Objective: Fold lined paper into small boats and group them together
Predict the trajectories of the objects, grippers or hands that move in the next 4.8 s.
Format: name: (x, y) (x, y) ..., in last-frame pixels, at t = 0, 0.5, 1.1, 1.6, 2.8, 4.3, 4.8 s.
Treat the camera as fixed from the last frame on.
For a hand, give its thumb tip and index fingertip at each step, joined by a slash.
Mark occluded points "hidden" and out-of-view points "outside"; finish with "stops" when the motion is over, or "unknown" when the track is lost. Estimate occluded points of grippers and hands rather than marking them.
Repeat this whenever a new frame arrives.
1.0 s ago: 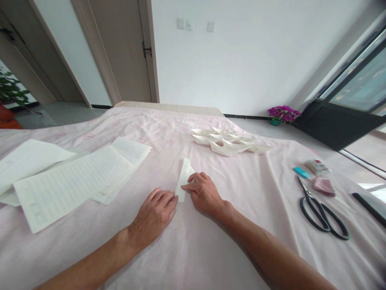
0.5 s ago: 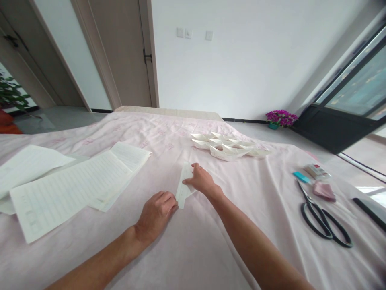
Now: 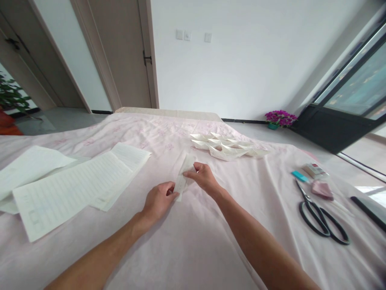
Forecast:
folded triangular lined paper: (185, 176) (186, 191) (183, 192) (186, 193) (184, 196) (188, 179) (190, 178)
left hand: (176, 193)/(175, 189) (166, 174)/(170, 175) (166, 181)/(176, 176) (167, 178)/(169, 174) (168, 181)/(168, 179) (185, 200)/(186, 195) (178, 193)/(180, 196)
right hand: (185, 173)/(188, 176) (189, 190)/(185, 193) (187, 195)/(184, 196) (188, 196)/(184, 195) (186, 201)/(182, 200) (191, 186)/(186, 188) (191, 191)/(189, 191)

